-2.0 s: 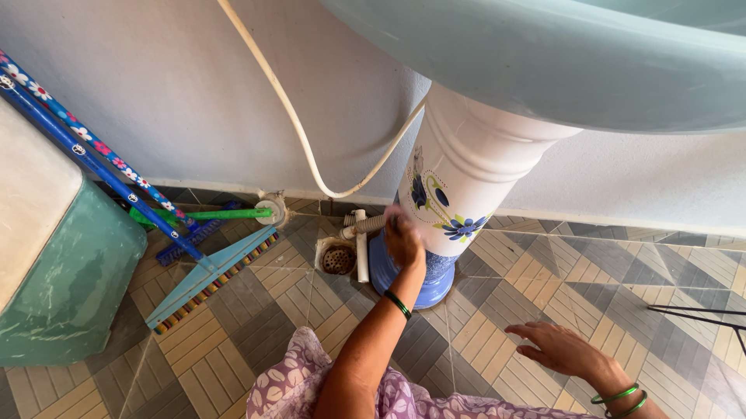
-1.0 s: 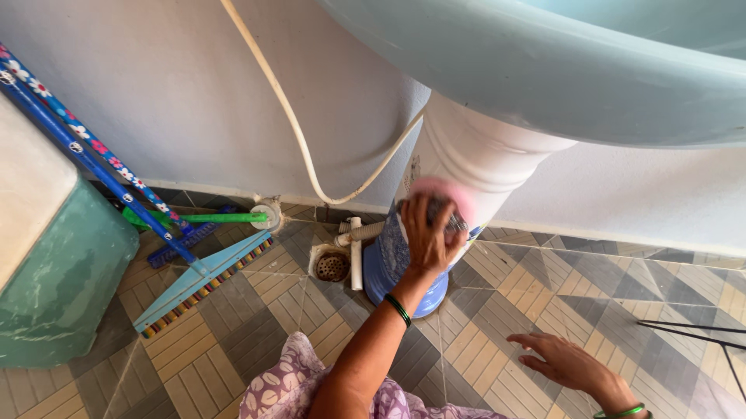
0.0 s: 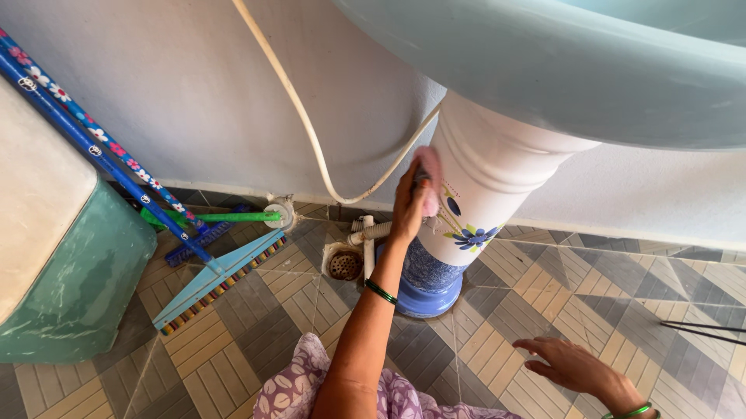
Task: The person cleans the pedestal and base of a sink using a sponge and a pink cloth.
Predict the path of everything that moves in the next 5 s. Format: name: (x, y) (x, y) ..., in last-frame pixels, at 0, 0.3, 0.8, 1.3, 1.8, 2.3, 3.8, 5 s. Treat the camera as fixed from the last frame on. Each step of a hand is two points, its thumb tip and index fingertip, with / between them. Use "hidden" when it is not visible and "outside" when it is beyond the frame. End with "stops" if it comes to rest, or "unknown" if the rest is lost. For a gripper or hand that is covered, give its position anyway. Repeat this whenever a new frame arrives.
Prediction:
pink mesh scrubber with steel wool: (427, 178) (418, 188) (456, 173) (424, 165) (474, 179) (417, 188) (405, 201) (444, 170)
left hand: (422, 185)/(417, 159) (414, 181)/(409, 167) (471, 208)/(443, 156) (429, 182)/(408, 162) (477, 203)/(451, 167) (416, 188)/(404, 178) (403, 189)/(405, 185) (439, 184)/(429, 154)

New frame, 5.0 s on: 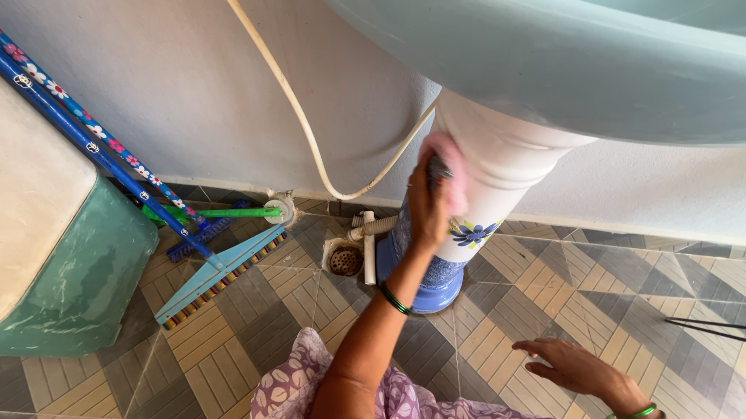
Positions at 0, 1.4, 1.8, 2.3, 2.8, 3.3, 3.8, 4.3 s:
pink mesh scrubber with steel wool: (444, 169) (410, 217) (438, 190) (411, 186) (408, 189) (441, 174) (432, 191) (421, 215)
left hand: (439, 184)/(429, 153) (410, 217)/(396, 209) (436, 199)/(418, 174) (404, 186)/(405, 177) (401, 185)/(399, 173) (437, 185)/(421, 157) (434, 201)/(413, 187) (424, 222)/(407, 207)

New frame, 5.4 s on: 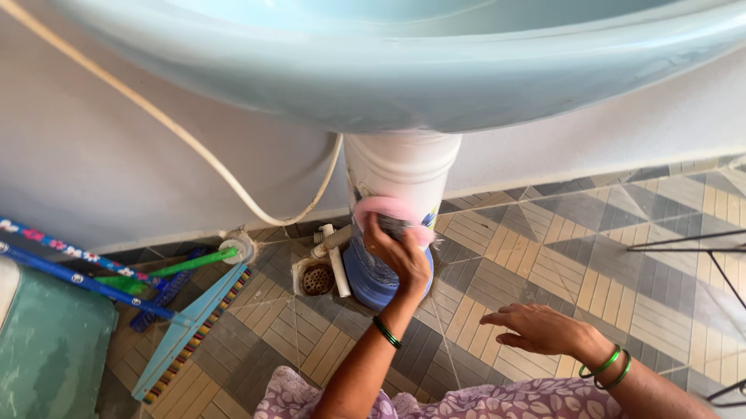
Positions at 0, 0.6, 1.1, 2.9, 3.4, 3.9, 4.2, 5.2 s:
pink mesh scrubber with steel wool: (392, 220) (397, 231) (394, 248) hidden hidden hidden hidden (340, 223)
left hand: (403, 231)/(369, 216) (418, 244)/(384, 226) (414, 262)/(392, 242) unknown
right hand: (498, 340)/(483, 321) (498, 341)/(482, 319) (495, 340)/(481, 321) (468, 337)/(453, 317) (471, 334)/(456, 314) (472, 333)/(458, 313) (480, 337)/(465, 316) (496, 342)/(482, 322)

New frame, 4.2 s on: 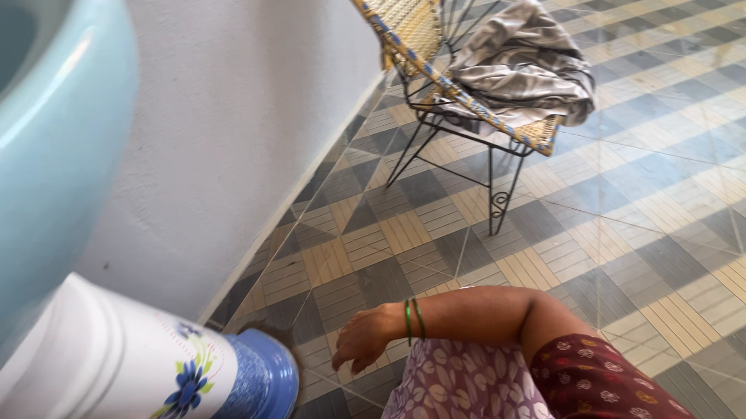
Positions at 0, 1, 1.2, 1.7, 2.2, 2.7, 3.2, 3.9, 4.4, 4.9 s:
pink mesh scrubber with steel wool: hidden outside outside outside outside outside outside (142, 418) (122, 401) outside
left hand: (171, 372)/(158, 372) outside outside outside outside outside outside (156, 417)/outside (130, 414)/outside outside
right hand: (355, 377)/(335, 370) (364, 373)/(346, 365) (361, 372)/(342, 364) (378, 370)/(358, 362) (355, 363)/(334, 355) (359, 355)/(342, 347) (362, 356)/(344, 349) (361, 362)/(341, 355) (354, 370)/(333, 363) (353, 368)/(331, 361)

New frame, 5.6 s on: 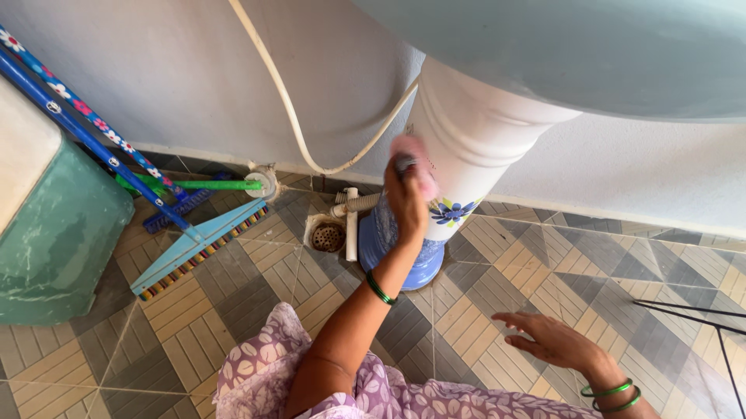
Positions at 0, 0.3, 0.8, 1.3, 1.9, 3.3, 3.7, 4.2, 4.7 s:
pink mesh scrubber with steel wool: (411, 163) (425, 184) (429, 153) (388, 183) (401, 172) (463, 205) (454, 233) (434, 219) (380, 229)
left hand: (413, 174)/(397, 158) (430, 191)/(414, 162) (424, 166)/(407, 137) (386, 175)/(389, 171) (400, 175)/(390, 159) (481, 229)/(480, 212) (457, 252)/(474, 239) (451, 238)/(429, 213) (377, 219)/(376, 218)

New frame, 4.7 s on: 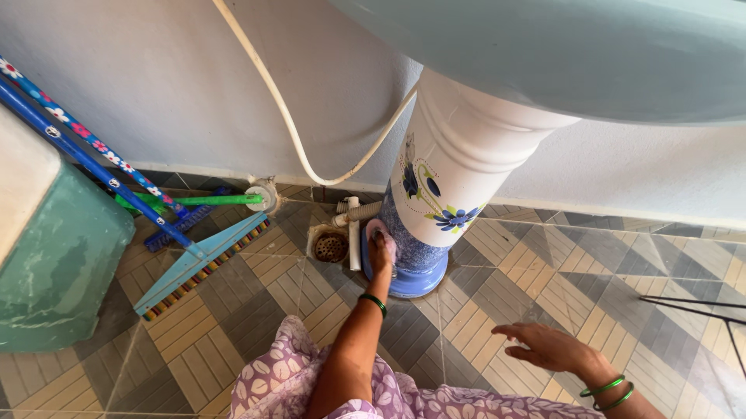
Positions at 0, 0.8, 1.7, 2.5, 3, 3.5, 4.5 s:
pink mesh scrubber with steel wool: (380, 237) (430, 167) (422, 185) (534, 275) (539, 289) (557, 217) (491, 179)
left hand: (377, 228)/(375, 227) (429, 182)/(412, 147) (394, 186)/(412, 159) (514, 263)/(519, 252) (509, 269)/(506, 253) (454, 208)/(455, 191) (388, 255)/(383, 232)
right hand: (506, 352)/(494, 331) (500, 354)/(489, 335) (498, 345)/(486, 323) (543, 310)/(543, 276) (576, 310)/(564, 262) (583, 218)/(576, 193) (482, 207)/(487, 184)

